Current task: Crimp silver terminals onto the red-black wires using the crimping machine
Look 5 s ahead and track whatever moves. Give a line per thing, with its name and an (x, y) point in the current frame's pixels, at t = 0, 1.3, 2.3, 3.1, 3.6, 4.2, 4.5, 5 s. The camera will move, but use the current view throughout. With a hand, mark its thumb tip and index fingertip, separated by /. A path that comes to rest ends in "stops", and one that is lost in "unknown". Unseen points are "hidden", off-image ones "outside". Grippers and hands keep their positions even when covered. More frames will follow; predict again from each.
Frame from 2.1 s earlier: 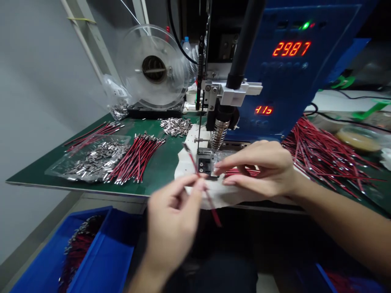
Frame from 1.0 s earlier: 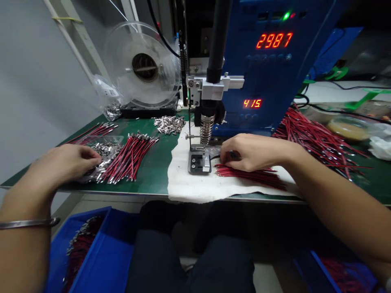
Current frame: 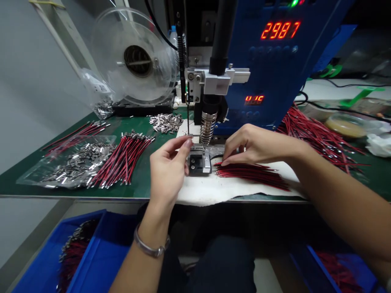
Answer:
silver terminal: (194, 138) (204, 151) stops
left hand: (193, 141)/(192, 138) (202, 152)/(201, 150) (202, 152)/(199, 151) stops
right hand: (226, 165)/(222, 167) (213, 154)/(213, 157) (212, 151)/(214, 156) (213, 152)/(215, 157) (213, 152)/(214, 157) (213, 152)/(214, 156) (213, 152)/(214, 156) (213, 156)/(212, 157)

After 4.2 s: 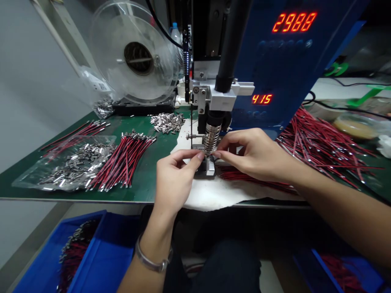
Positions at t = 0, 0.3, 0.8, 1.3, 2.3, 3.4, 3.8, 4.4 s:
red-black wire: (235, 155) (234, 154) (236, 155) (236, 154) (236, 154) (237, 155) (239, 156) (174, 168)
silver terminal: (206, 154) (207, 153) (207, 154) (206, 154) (207, 156) (208, 156) (210, 157) (155, 136)
left hand: (204, 154)/(202, 153) (204, 154)/(203, 153) (205, 155)/(203, 155) (205, 155)/(203, 156) (199, 150)/(194, 151) (198, 150)/(195, 154) (181, 152)/(184, 159) (186, 172)/(183, 165)
right hand: (217, 154)/(218, 158) (218, 154)/(218, 158) (218, 158)/(216, 159) (221, 159)/(214, 162) (220, 158)/(215, 160) (220, 158)/(217, 163) (223, 160)/(219, 163) (228, 185)/(225, 180)

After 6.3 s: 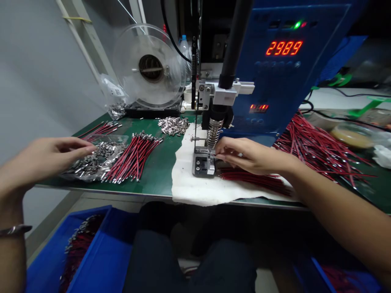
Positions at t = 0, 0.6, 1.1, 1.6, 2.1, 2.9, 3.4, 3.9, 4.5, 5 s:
silver terminal: (97, 148) (202, 149) (202, 150) (199, 149) (206, 153) stops
left hand: (98, 148)/(95, 152) (199, 148)/(198, 147) (202, 152)/(203, 150) (198, 151)/(198, 145) (205, 154)/(205, 151) stops

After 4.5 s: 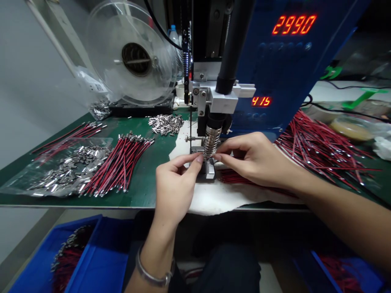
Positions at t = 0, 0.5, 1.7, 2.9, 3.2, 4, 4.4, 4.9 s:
red-black wire: (235, 156) (234, 156) (236, 158) (237, 156) (236, 157) (236, 157) (237, 159) (240, 171)
silver terminal: (205, 156) (206, 157) (207, 158) (206, 158) (205, 159) (206, 158) (208, 158) (207, 177)
left hand: (204, 157)/(203, 154) (204, 157)/(204, 155) (205, 159)/(204, 160) (204, 159)/(203, 160) (204, 159)/(203, 160) (204, 159)/(203, 162) (186, 148)/(190, 155) (203, 190)/(199, 178)
right hand: (219, 157)/(216, 162) (219, 157)/(214, 161) (221, 162)/(215, 163) (222, 162)/(216, 164) (222, 162)/(216, 164) (222, 162)/(216, 164) (221, 160)/(217, 164) (223, 176)/(221, 180)

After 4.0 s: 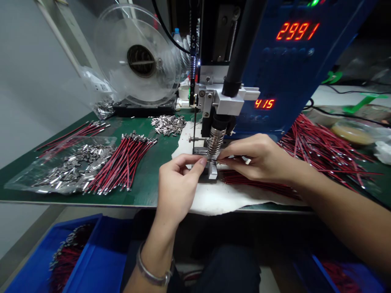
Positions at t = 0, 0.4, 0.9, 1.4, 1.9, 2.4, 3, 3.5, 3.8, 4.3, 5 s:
red-black wire: (238, 159) (239, 160) (246, 172) (134, 170) (124, 170) (142, 173) stops
red-black wire: hidden hidden hidden hidden hidden hidden hidden hidden (242, 167) (239, 163) (236, 160)
silver terminal: (209, 159) (211, 159) (212, 176) (128, 122) hidden hidden hidden hidden hidden hidden hidden
silver terminal: hidden hidden hidden hidden hidden hidden hidden (155, 156) (196, 147) (209, 155) (210, 156)
left hand: (207, 159)/(205, 162) (190, 148)/(193, 155) (206, 189)/(202, 177) (149, 168)/(147, 165) (124, 151)/(117, 161) (89, 163)/(85, 171) (105, 157)/(87, 170) (162, 160)/(158, 155) (193, 149)/(193, 142) (206, 156)/(204, 153) (208, 157)/(206, 154)
right hand: (224, 162)/(219, 165) (224, 161)/(220, 165) (227, 176)/(225, 179) (234, 161)/(242, 168) (237, 169)/(234, 169) (237, 168)/(232, 171) (237, 170)/(231, 173) (236, 173)/(234, 175) (235, 168)/(231, 170) (227, 161)/(227, 165) (217, 162)/(226, 164)

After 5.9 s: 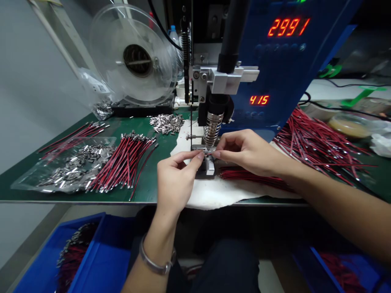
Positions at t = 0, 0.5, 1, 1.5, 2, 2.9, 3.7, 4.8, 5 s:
left hand: (205, 154)/(202, 151) (204, 154)/(202, 151) (204, 155)/(202, 152) (204, 154)/(203, 152) (205, 154)/(203, 152) (204, 157)/(203, 157) (205, 157)/(203, 158) (198, 151)/(195, 154) (195, 149)/(192, 157)
right hand: (212, 156)/(220, 159) (213, 155)/(220, 159) (214, 156)/(219, 159) (214, 154)/(219, 159) (214, 155)/(220, 160) (219, 158)/(216, 160) stops

